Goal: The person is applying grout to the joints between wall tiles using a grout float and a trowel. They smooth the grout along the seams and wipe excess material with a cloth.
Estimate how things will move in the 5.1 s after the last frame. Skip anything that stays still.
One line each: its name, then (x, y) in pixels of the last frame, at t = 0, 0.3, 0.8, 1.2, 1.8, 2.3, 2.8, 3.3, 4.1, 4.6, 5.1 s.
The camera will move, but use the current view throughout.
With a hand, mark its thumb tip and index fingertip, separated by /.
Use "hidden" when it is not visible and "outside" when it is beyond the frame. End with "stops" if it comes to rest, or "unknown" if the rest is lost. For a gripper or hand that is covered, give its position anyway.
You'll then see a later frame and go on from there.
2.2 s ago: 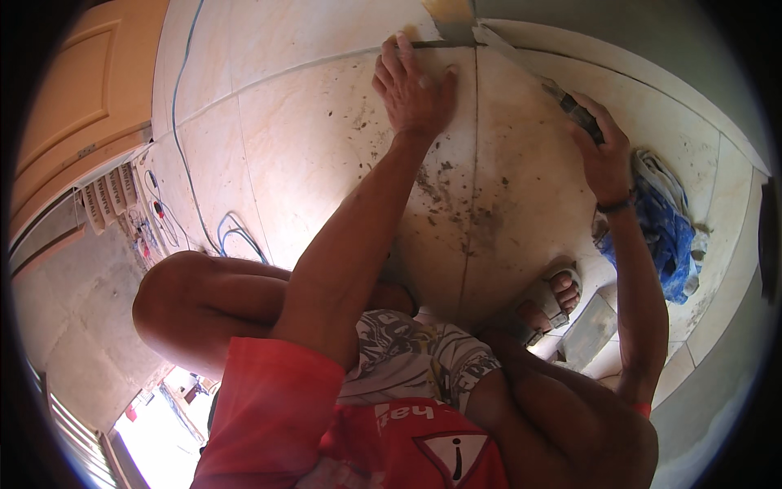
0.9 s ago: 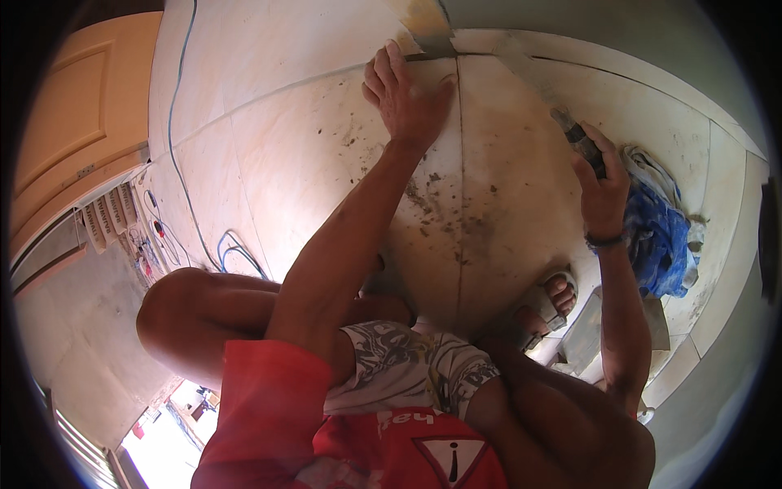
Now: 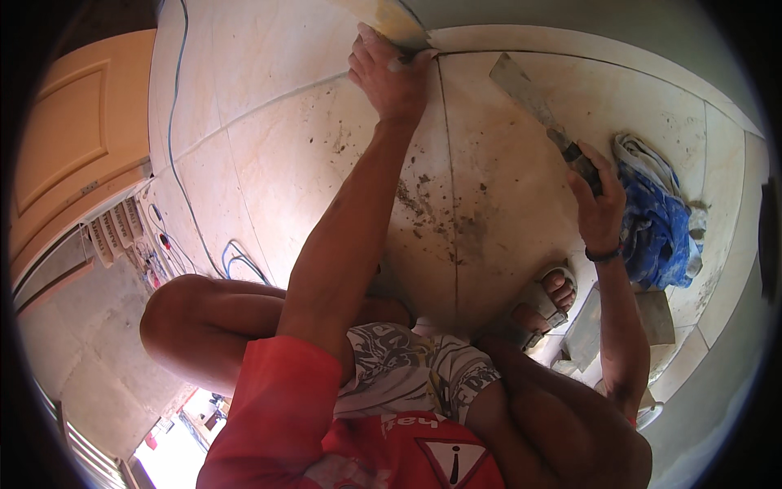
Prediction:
putty knife with black handle: (547, 121) (547, 122) (544, 125) (540, 124) (541, 127) (545, 130) (543, 129) (541, 134) (590, 174) (636, 199) (699, 221)
left hand: (434, 57)/(361, 29) (428, 50)/(351, 21) (433, 48)/(353, 19) (423, 84)/(396, 66) (441, 87)/(408, 44) (466, 85)/(426, 40) (453, 88)/(395, 54) (467, 65)/(392, 44) (475, 67)/(408, 58) (485, 43)/(422, 26) (500, 54)/(442, 51)
right hand: (573, 173)/(580, 147) (573, 174)/(579, 148) (569, 176)/(577, 149) (567, 176)/(575, 150) (568, 179)/(576, 152) (570, 181)/(578, 156) (570, 182)/(577, 156) (569, 184)/(575, 158) (602, 225)/(615, 198) (647, 257)/(661, 219) (724, 305)/(733, 256)

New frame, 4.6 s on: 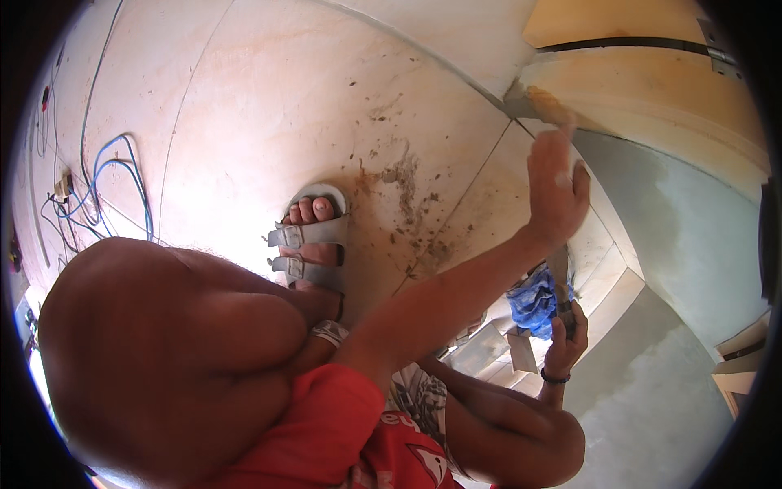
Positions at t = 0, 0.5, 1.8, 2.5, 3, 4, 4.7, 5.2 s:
putty knife with black handle: (561, 284) (598, 312) (562, 130) (563, 130) (566, 132) (590, 163) (579, 321) (582, 321)
left hand: (574, 166)/(561, 123) (562, 166)/(533, 129) (542, 173)/(529, 150) (549, 170)/(532, 147) (548, 170)/(532, 147) (540, 166)/(517, 141) (539, 144)/(505, 102) (547, 144)/(508, 100)
right hand: (558, 319)/(571, 300) (602, 356)/(614, 335) (596, 188)/(598, 150) (587, 181)/(587, 142) (597, 184)/(596, 144) (624, 230)/(624, 183) (586, 380)/(603, 352) (590, 375)/(606, 349)

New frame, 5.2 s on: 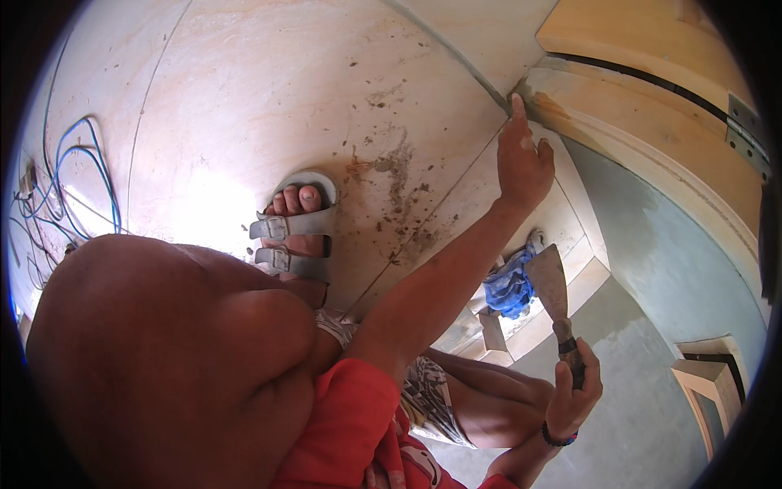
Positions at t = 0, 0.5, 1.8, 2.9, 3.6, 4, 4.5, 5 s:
putty knife with black handle: (560, 317) (564, 314) (559, 313) (559, 332) (559, 347) (565, 362) (554, 383) (546, 388)
left hand: (541, 146)/(510, 98) (550, 153)/(522, 102) (525, 150)/(502, 105) (503, 112)/(503, 80) (488, 114)/(478, 107) (487, 81)/(511, 29) (480, 87)/(522, 55) (460, 62)/(506, 41)
right hand: (565, 365)/(580, 343) (569, 363)/(583, 341) (565, 361)/(579, 339) (560, 379)/(577, 358) (559, 397)/(580, 372) (572, 418)/(579, 394) (555, 426)/(562, 404) (547, 423)/(554, 402)

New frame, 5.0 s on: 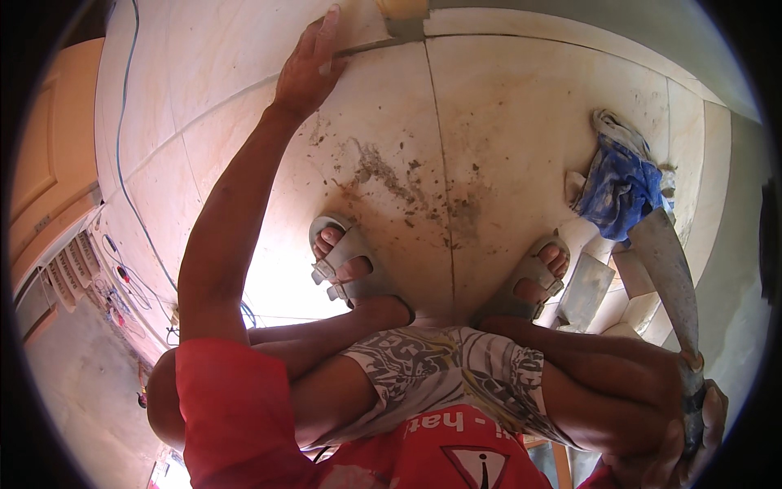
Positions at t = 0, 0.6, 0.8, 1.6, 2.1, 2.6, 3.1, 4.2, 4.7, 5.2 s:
putty knife with black handle: (689, 345) (678, 336) (678, 335) (675, 338) (671, 338) (658, 315) (627, 282) (634, 292) (636, 301) (626, 287)
left hand: (342, 55)/(334, 11) (380, 99)/(412, 73) (374, 81)/(416, 54) (369, 79)/(395, 46) (317, 76)/(313, 68) (233, 86)/(258, 45) (346, 72)/(390, 55) (366, 52)/(396, 35) (362, 66)/(343, 67) (390, 72)/(370, 62)
right hand: (687, 412)/(706, 365) (685, 404)/(701, 359) (684, 404)/(700, 358) (680, 409)/(696, 363) (676, 408)/(691, 363) (663, 405)/(682, 348) (659, 380)/(670, 325) (661, 387)/(675, 334) (652, 398)/(679, 345) (647, 378)/(674, 320)

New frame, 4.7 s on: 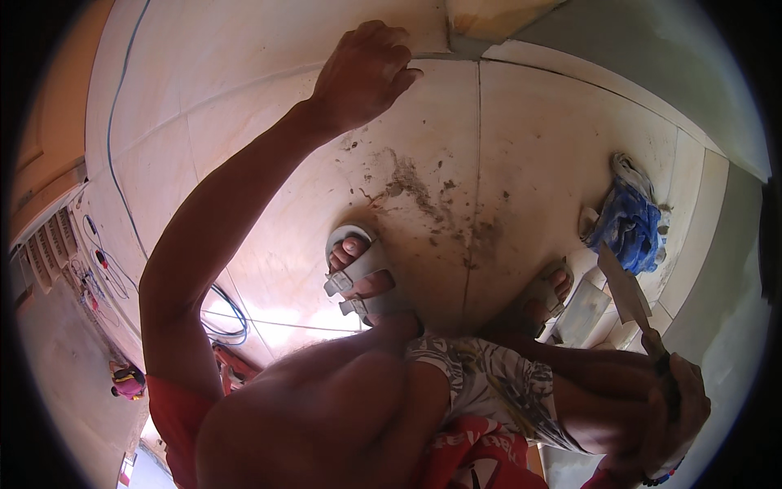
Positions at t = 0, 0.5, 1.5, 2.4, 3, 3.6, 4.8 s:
putty knife with black handle: (645, 326) (638, 315) (491, 189) (302, 24) (318, 13) (328, 18) outside
left hand: (410, 76)/(390, 74) (434, 87)/(411, 72) (274, 31)/(270, 31) (268, 30)/(267, 23) stops
right hand: (656, 402)/(677, 361) (653, 386)/(673, 342) (570, 261)/(536, 201) (314, 37)/(328, 24) (332, 20)/(350, 18) (334, 30)/(353, 18) (325, 17)/(337, 5)

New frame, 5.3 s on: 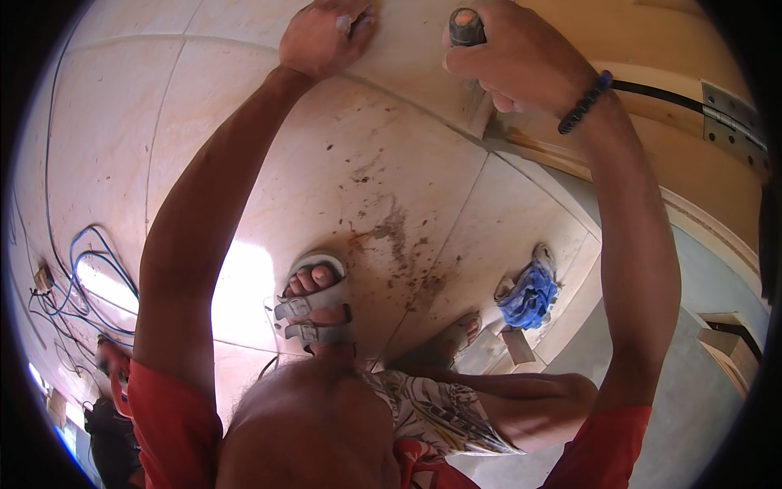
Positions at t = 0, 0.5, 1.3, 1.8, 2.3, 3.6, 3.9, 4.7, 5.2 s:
putty knife with black handle: (467, 28) (578, 50) (485, 167) (537, 277) (537, 253) (543, 357) (538, 364) (546, 364) (554, 354)
left hand: (370, 17)/(376, 6) (453, 127)/(484, 90) (368, 54)/(364, 48) (419, 120)/(444, 80) (411, 110)/(421, 91) (443, 212)/(476, 176) (451, 202)/(485, 170) (439, 173)/(453, 157) (452, 141)/(469, 108)
right hand: (468, 63)/(476, 64) (583, 57)/(577, 51) (501, 172)/(486, 144) (553, 316)/(547, 293) (553, 293)/(549, 276) (543, 407)/(552, 387) (538, 410)/(547, 392) (550, 407)/(561, 393) (561, 385)/(565, 369)

